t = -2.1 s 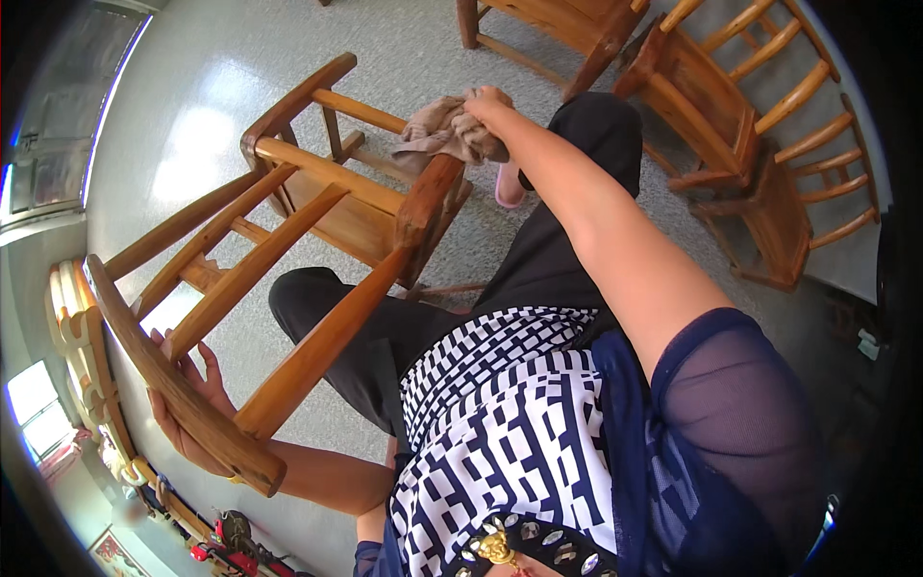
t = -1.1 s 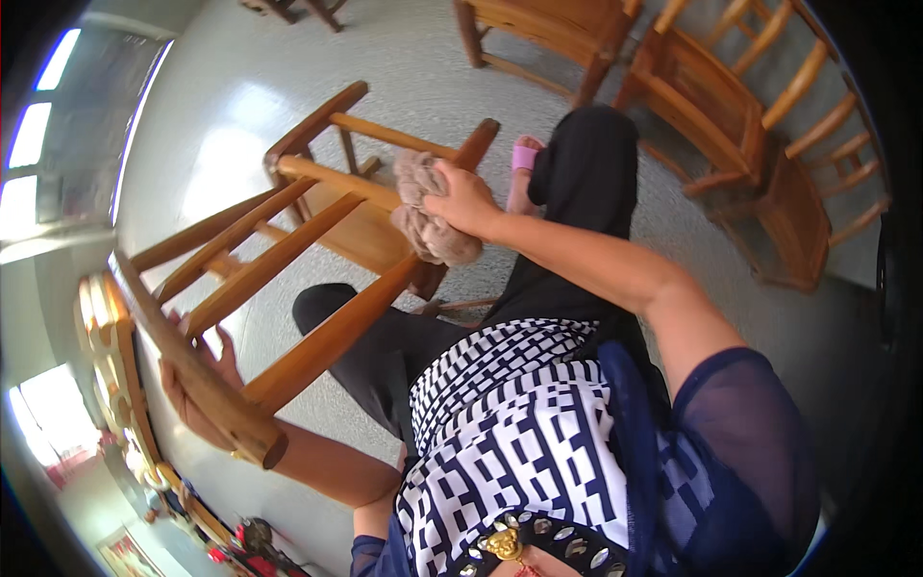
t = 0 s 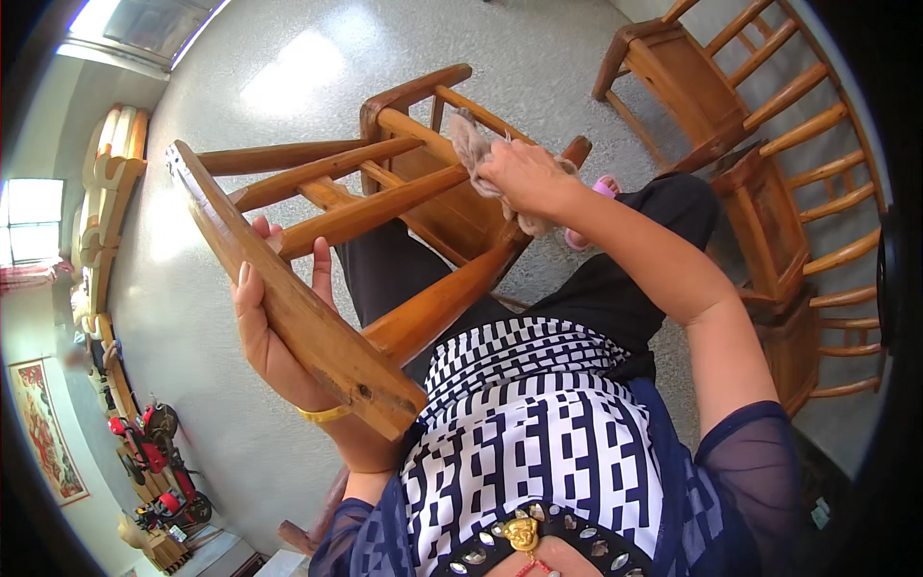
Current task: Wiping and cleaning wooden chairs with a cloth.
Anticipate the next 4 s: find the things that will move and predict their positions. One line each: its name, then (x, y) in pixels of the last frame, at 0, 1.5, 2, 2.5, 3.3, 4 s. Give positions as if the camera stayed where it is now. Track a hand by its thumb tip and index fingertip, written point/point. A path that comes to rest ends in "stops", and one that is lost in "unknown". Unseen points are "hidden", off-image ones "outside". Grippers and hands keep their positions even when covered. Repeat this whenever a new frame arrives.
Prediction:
wooden chair with slatted back: (404, 198) (406, 203) (397, 210) (395, 215) (452, 211) (501, 153)
beige cleaning cloth: (490, 166) (513, 135) (546, 172) (596, 221) (559, 191) (523, 248)
left hand: (242, 270)/(245, 231) (244, 275)/(245, 236) (245, 276)/(249, 236) (246, 275)/(252, 235) (340, 32)/(401, 41) outside
right hand: (506, 188)/(492, 176) (471, 155)/(454, 146) (520, 202)/(506, 190) (614, 219)/(590, 195) (547, 219)/(544, 180) (548, 245)/(535, 208)

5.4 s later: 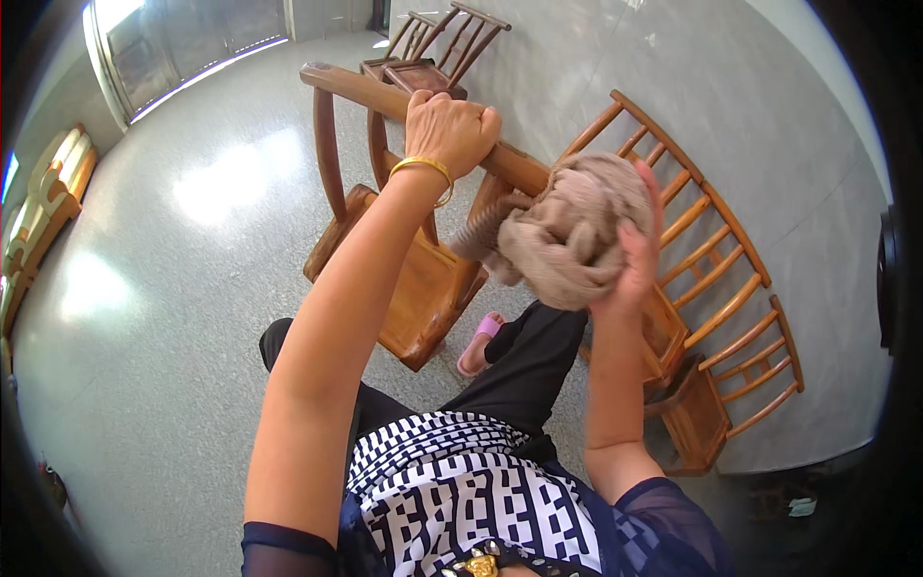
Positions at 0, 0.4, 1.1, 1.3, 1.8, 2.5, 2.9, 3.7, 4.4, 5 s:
wooden chair with slatted back: (425, 252) (427, 248) (368, 263) (377, 259) (403, 246) (334, 250) (334, 247) (411, 289) (404, 282) (396, 281)
beige cleaning cloth: (570, 231) (533, 217) (474, 287) (482, 282) (532, 291) (529, 297) (526, 298) (556, 227) (483, 255) (491, 202)
left hand: (487, 112)/(475, 133) (476, 122)/(462, 138) (338, 148)/(331, 120) (363, 146)/(316, 122) (412, 155)/(401, 128) (336, 132)/(322, 100) (326, 154)/(325, 134) (398, 178)/(400, 145) (403, 164)/(409, 138) (409, 159)/(412, 136)
right hand: (615, 224)/(625, 167) (553, 190)/(566, 157) (505, 247)/(491, 237) (514, 245)/(505, 231) (558, 264)/(558, 245) (546, 275)/(553, 250) (542, 275)/(549, 249) (583, 203)/(590, 180) (485, 249)/(496, 233) (463, 224)/(485, 192)

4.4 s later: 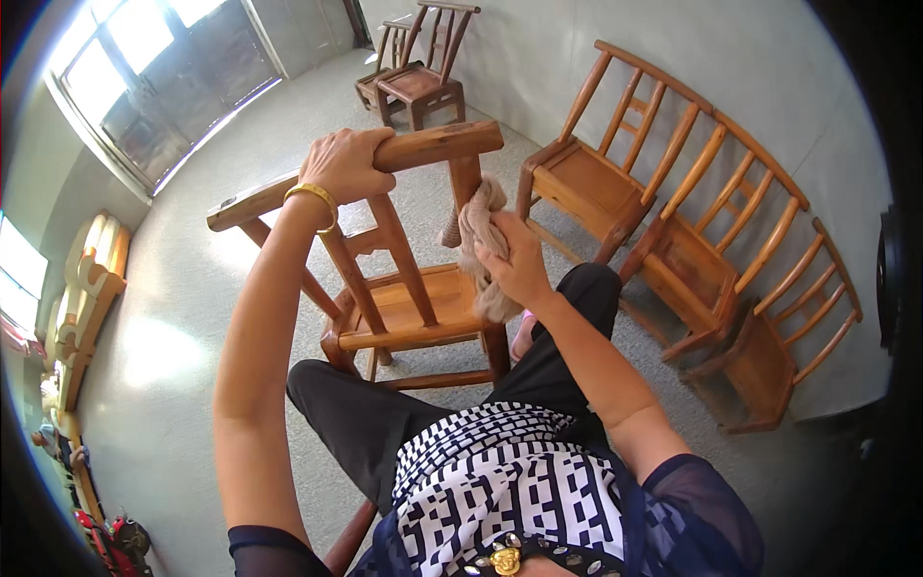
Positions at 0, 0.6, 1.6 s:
beige cleaning cloth: (483, 245) (475, 193) (519, 237)
left hand: (381, 181)/(382, 155) (386, 175)/(385, 152) (420, 152)/(390, 148)
right hand: (484, 240)/(491, 221) (454, 221)/(465, 185) (516, 208)/(512, 189)

